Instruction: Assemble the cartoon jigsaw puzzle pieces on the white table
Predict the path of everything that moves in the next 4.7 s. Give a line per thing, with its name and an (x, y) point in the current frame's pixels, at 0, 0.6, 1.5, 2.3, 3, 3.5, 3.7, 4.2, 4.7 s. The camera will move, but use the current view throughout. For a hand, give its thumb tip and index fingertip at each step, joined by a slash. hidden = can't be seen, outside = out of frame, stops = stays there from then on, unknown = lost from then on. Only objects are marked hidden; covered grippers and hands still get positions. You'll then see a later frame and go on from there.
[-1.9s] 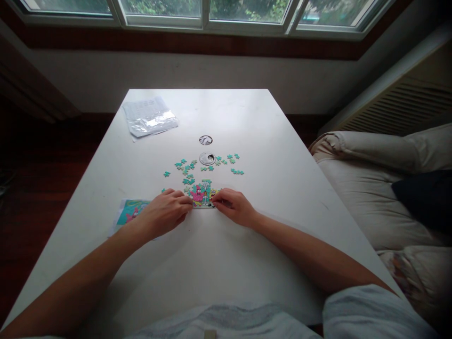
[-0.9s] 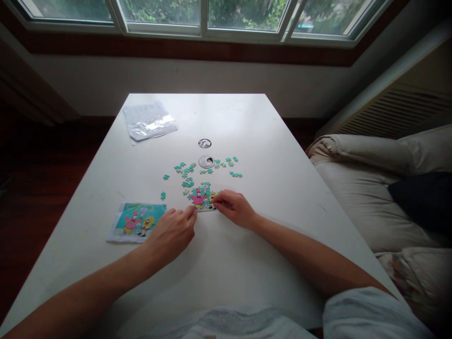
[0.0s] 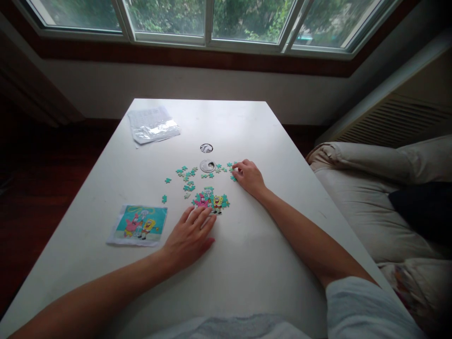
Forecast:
teal puzzle piece: hidden hidden (231, 180) (230, 180) (229, 183) (209, 188) (208, 189) stops
left hand: (212, 237)/(216, 218) (218, 243)/(223, 219) (219, 246)/(226, 224) (216, 244)/(225, 225) stops
right hand: (234, 172)/(232, 169) (233, 175)/(229, 174) (231, 180)/(230, 179) (235, 182)/(232, 177) (230, 184)/(231, 183) (211, 189)/(208, 189) (210, 190)/(207, 190) stops

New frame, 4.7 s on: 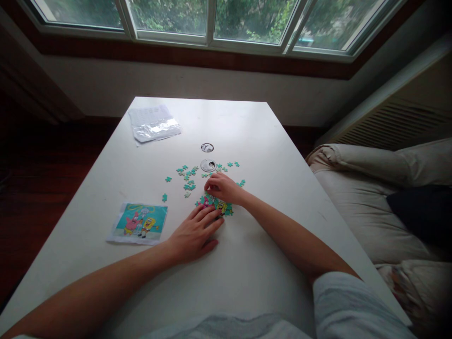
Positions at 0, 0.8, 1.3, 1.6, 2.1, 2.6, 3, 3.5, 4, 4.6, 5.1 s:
teal puzzle piece: (207, 191) (208, 192) (209, 192) (210, 192) (211, 187) (212, 184) (211, 185) (211, 185) (214, 179) (213, 180) (211, 180)
right hand: (209, 191)/(206, 192) (208, 194)/(210, 191) (207, 191)/(211, 190) (205, 191)/(212, 191) (210, 186)/(211, 188) (212, 185)/(212, 188) (212, 185)/(211, 187) (212, 185)/(211, 187) (216, 180)/(214, 181) (214, 182)/(211, 180) (242, 169)/(243, 170)

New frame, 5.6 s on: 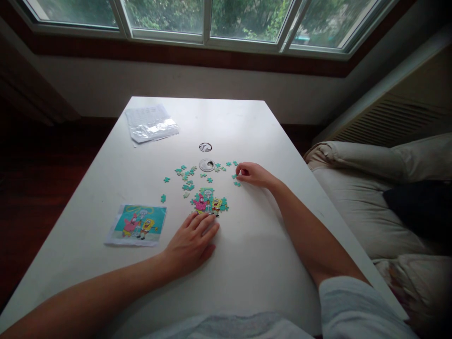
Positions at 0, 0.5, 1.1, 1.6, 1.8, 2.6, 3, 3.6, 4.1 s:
teal puzzle piece: (237, 184) (237, 183) (227, 179) (227, 177) (227, 177) (218, 182) (219, 181) (221, 180) hidden
left hand: (213, 244)/(220, 227) (213, 244)/(219, 227) (213, 244)/(220, 227) (213, 244)/(220, 227) (212, 244)/(220, 227) (213, 244)/(220, 227) (213, 244)/(221, 227) (188, 197)/(190, 191) (183, 196)/(189, 195)
right hand: (239, 178)/(239, 177) (240, 186)/(240, 180) (231, 182)/(227, 178) (230, 177)/(228, 176) (230, 177)/(229, 176) (219, 184)/(217, 182) (219, 183)/(222, 182) (223, 180)/(220, 181) (223, 180)/(220, 180)

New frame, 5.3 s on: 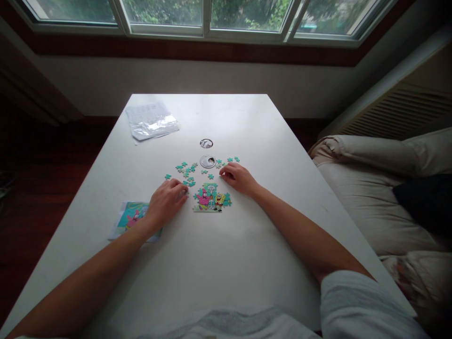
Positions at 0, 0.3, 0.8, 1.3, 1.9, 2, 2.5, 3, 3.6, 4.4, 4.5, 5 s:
pale green puzzle piece: (186, 193) (187, 196) (191, 206) (192, 207) (193, 208) (193, 208) (195, 208) (194, 208) (195, 210) (191, 212) (191, 211) (189, 209)
left hand: (185, 195)/(189, 191) (186, 200)/(188, 195) (188, 209)/(192, 204) (190, 209)/(193, 205) (185, 218)/(190, 213) (188, 212)/(191, 210) (190, 213)/(191, 211) (189, 209)/(190, 206) (190, 215)/(193, 211) (187, 215)/(188, 213) (186, 216)/(187, 213) (184, 212)/(186, 209)
right hand: (225, 176)/(221, 177) (225, 176)/(221, 177) (225, 176)/(221, 177) (224, 176)/(221, 177) (224, 176)/(221, 177) (224, 176)/(221, 177) (224, 176)/(221, 177) (224, 176)/(221, 176) (225, 176)/(221, 176) (217, 183)/(214, 183) (208, 197)/(205, 194) (204, 210)/(197, 205)

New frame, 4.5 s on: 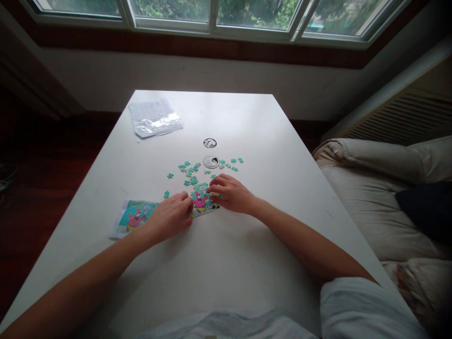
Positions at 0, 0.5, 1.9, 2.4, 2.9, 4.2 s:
teal puzzle piece: hidden (194, 180) (194, 180) (194, 180) (197, 181) (192, 204)
left hand: (188, 216)/(190, 214) (186, 212)/(188, 209) (185, 212)/(188, 208) (192, 236)/(198, 219) (198, 238)/(204, 219) (193, 229)/(198, 218)
right hand: (211, 198)/(208, 195) (206, 210)/(200, 206) (205, 208)/(201, 204) (201, 183)/(199, 182) (198, 182)/(197, 180) (197, 201)/(189, 202)

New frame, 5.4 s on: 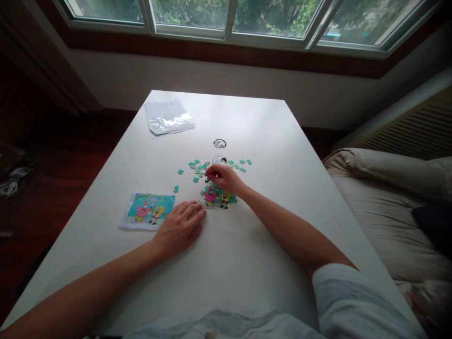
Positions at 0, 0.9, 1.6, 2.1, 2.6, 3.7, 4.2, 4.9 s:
partly assembled cartoon puzzle: (218, 196) (224, 204) (221, 203) (216, 193) (216, 192) (219, 196) (228, 203) (225, 192)
teal puzzle piece: (234, 179) (234, 179) (234, 179) (233, 178) (231, 177) (226, 163) (235, 181) (235, 181)
teal puzzle piece: (207, 178) (233, 157) (243, 161) hidden hidden hidden hidden hidden
left hand: (199, 225)/(207, 214) (201, 229)/(209, 219) (206, 235)/(214, 221) (204, 229)/(211, 213) (204, 229)/(212, 212) (203, 231)/(212, 218) (212, 235)/(221, 223) (213, 223)/(220, 211)
right hand: (210, 178)/(207, 177) (237, 156)/(232, 154) (246, 158)/(241, 156) (235, 180)/(234, 177) (235, 180)/(234, 178) (229, 163)/(229, 162) (240, 175)/(236, 175) (233, 169)/(232, 168)

